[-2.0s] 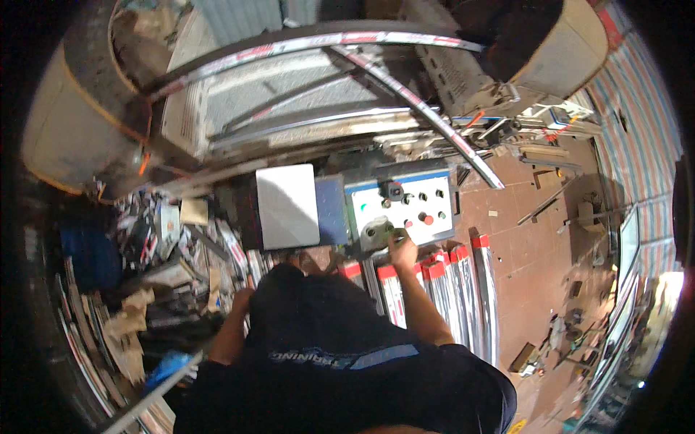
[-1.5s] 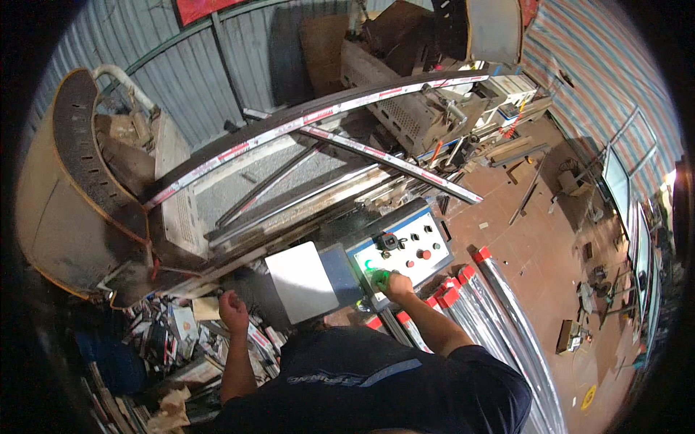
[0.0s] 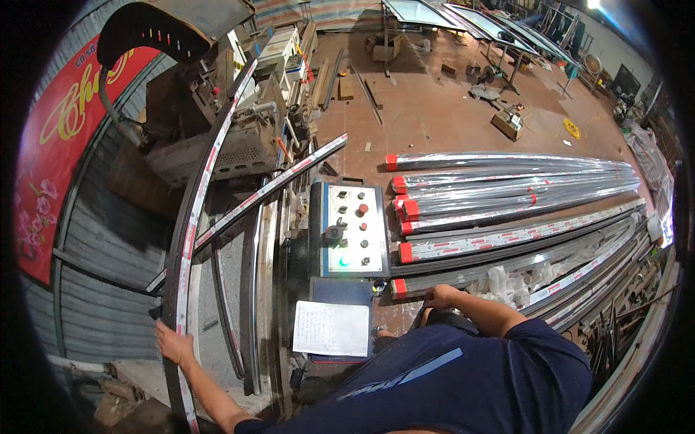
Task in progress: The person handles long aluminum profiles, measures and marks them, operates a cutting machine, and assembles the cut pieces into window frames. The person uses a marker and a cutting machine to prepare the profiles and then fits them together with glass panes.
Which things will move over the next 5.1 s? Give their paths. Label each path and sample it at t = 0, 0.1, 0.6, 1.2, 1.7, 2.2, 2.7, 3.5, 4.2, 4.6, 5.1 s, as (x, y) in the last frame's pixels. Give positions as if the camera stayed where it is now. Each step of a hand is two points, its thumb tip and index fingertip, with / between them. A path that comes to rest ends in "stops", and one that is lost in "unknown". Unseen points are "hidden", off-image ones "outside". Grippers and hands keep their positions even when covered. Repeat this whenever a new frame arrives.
long dark aluminum profile with white and red film: (191, 217) (190, 217) (213, 233) (521, 192) (461, 177) (322, 145) (270, 164) (261, 180) (254, 205) (251, 219) (251, 219)
left hand: (184, 338)/(157, 323) (184, 350)/(154, 334) (210, 411)/(170, 399) (393, 295)/(398, 252) (378, 226)/(385, 192) (360, 181)/(358, 159) (312, 192)/(307, 180) (359, 157)/(348, 154) (336, 242)/(335, 266) (334, 242)/(333, 261) (342, 240)/(340, 262)
right hand: (427, 307)/(429, 302) (421, 305)/(424, 298) (428, 282)/(423, 260) (515, 217)/(516, 201) (542, 241)/(542, 218) (491, 147)/(483, 135) (412, 132)/(389, 119) (347, 159)/(323, 157) (331, 176)/(320, 173) (370, 165)/(361, 164) (347, 172)/(339, 172)

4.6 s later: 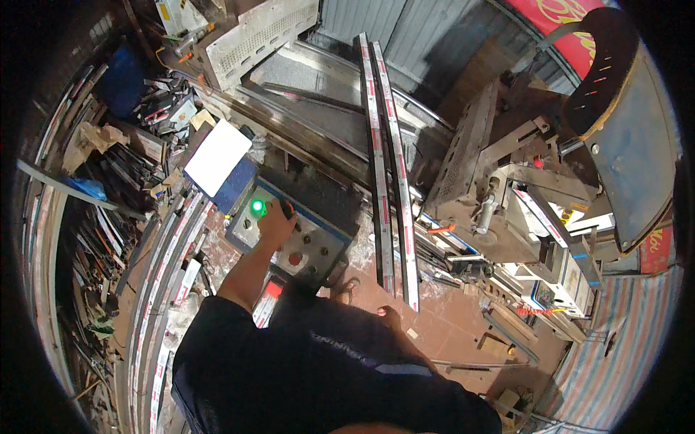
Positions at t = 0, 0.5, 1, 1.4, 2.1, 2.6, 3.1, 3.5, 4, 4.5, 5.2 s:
blue marker pen: hidden hidden hidden hidden hidden hidden hidden (213, 224) (324, 236) (356, 248) (420, 233)
left hand: (295, 218)/(278, 204) (289, 223)/(270, 208) (254, 236)/(248, 231) (226, 232)/(226, 234) (231, 240)/(232, 236) (234, 233)/(235, 232) (228, 225)/(229, 220) (210, 229)/(209, 224) (309, 244)/(311, 240) (328, 257)/(327, 260) (282, 197)/(277, 200)
right hand: (371, 316)/(380, 309) (378, 288)/(386, 282) (371, 297)/(378, 289) (377, 301)/(384, 293) (373, 287)/(376, 279) (367, 285)/(372, 275) (371, 288)/(376, 279) (320, 262)/(321, 251) (316, 231)/(314, 237) (342, 239)/(338, 250) (412, 211)/(402, 215)

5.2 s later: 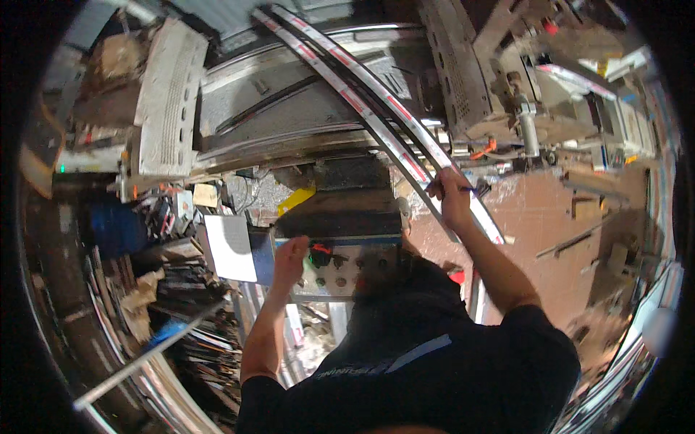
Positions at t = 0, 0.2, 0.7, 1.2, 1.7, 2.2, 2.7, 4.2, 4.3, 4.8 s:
blue marker pen: (465, 189) (449, 154) (428, 147) (428, 150) (432, 149) (430, 155) (387, 136) (389, 192) (392, 198) (380, 242)
left hand: (308, 243)/(307, 245) (295, 211)/(288, 217) (299, 218)/(292, 223) (299, 218)/(292, 224) (298, 218)/(292, 223) (300, 217)/(294, 221) (300, 221)/(293, 225) (310, 209)/(303, 211) (316, 203)/(309, 203) (375, 266)/(372, 262)
right hand: (441, 170)/(434, 179) (439, 143)/(439, 141) (423, 140)/(425, 139) (423, 141)/(425, 142) (428, 142)/(429, 143) (425, 145)/(427, 148) (380, 129)/(384, 129) (376, 192)/(375, 188) (378, 201)/(376, 198) (376, 237)/(375, 237)

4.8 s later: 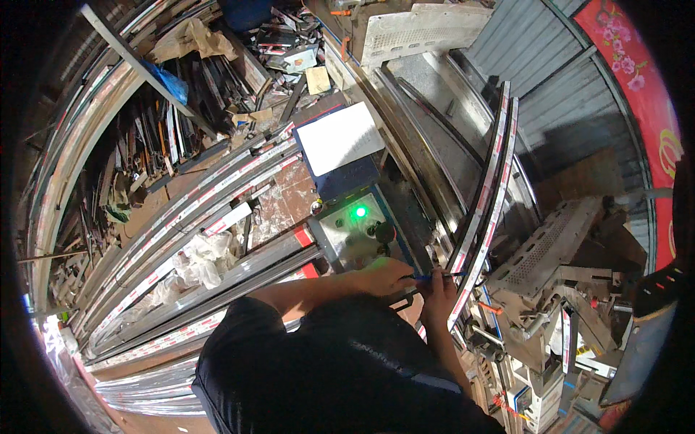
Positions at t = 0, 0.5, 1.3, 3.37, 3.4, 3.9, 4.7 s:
long dark aluminum profile with white and red film: (490, 179) (490, 179) (490, 179) (500, 214) (499, 213) (485, 215) (473, 247)
long dark aluminum profile with white and red film: (503, 192) (503, 192) (503, 192) (514, 214) (513, 213) (496, 219) (482, 258)
blue marker pen: (434, 277) (422, 279) (407, 268) hidden hidden hidden hidden
left hand: (415, 283)/(407, 279) (406, 290)/(397, 279) (368, 307)/(365, 293) (471, 270)/(458, 266) (471, 268)/(458, 264) (450, 230)/(436, 225) (468, 246)/(461, 247)
right hand: (439, 272)/(434, 271) (409, 281)/(411, 276) (405, 276)/(411, 276) (421, 345)/(437, 338) (421, 342)/(437, 335) (402, 321)/(424, 316) (395, 350)/(427, 342)

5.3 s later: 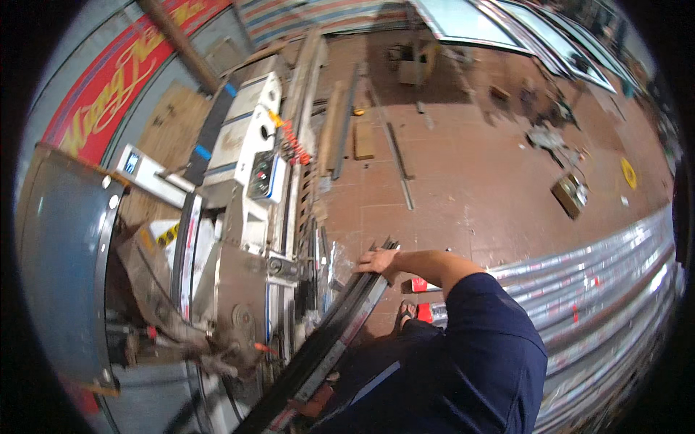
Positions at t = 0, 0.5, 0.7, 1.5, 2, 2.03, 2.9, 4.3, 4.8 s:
long dark aluminum profile with white and red film: (301, 385) (302, 331) (312, 253) (473, 47) (536, 50) (538, 50) (526, 27) (525, 39) (525, 39)
long dark aluminum profile with white and red film: (290, 378) (282, 319) (300, 232) (480, 40) (536, 46) (538, 46) (530, 25) (531, 38) (531, 38)
left hand: (281, 380)/(278, 359) (289, 353)/(268, 335) (317, 279)/(273, 258) (490, 59)/(491, 67) (541, 68)/(541, 77) (542, 67)/(542, 76) (532, 39)/(534, 45) (522, 69)/(521, 72) (511, 128)/(504, 131)
right hand: (394, 285)/(353, 272) (389, 200)/(362, 174) (406, 164)/(389, 132) (554, 185)/(566, 162) (572, 155)/(580, 158) (572, 153)/(580, 157) (556, 71)/(567, 81) (551, 69)/(555, 70) (562, 75)/(567, 76)

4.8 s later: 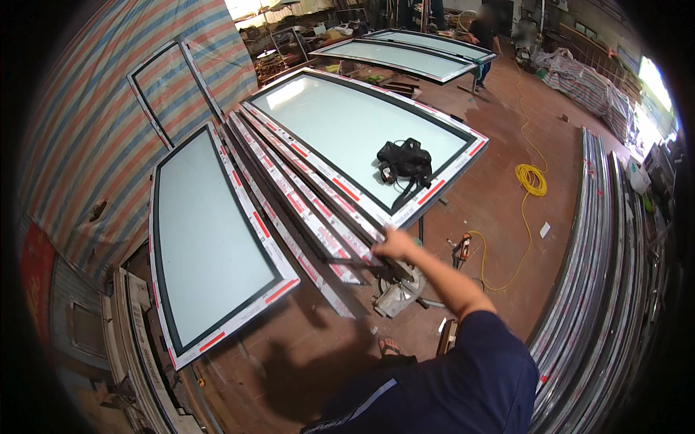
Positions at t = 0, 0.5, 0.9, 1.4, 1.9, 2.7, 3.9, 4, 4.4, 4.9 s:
left hand: (328, 407)/(324, 409) (320, 429)/(315, 426) outside outside outside outside outside outside outside outside
right hand: (374, 250)/(388, 225) (400, 242)/(416, 215) (384, 284)/(395, 264) (336, 377)/(341, 364) (274, 358)/(275, 356) outside outside outside outside outside

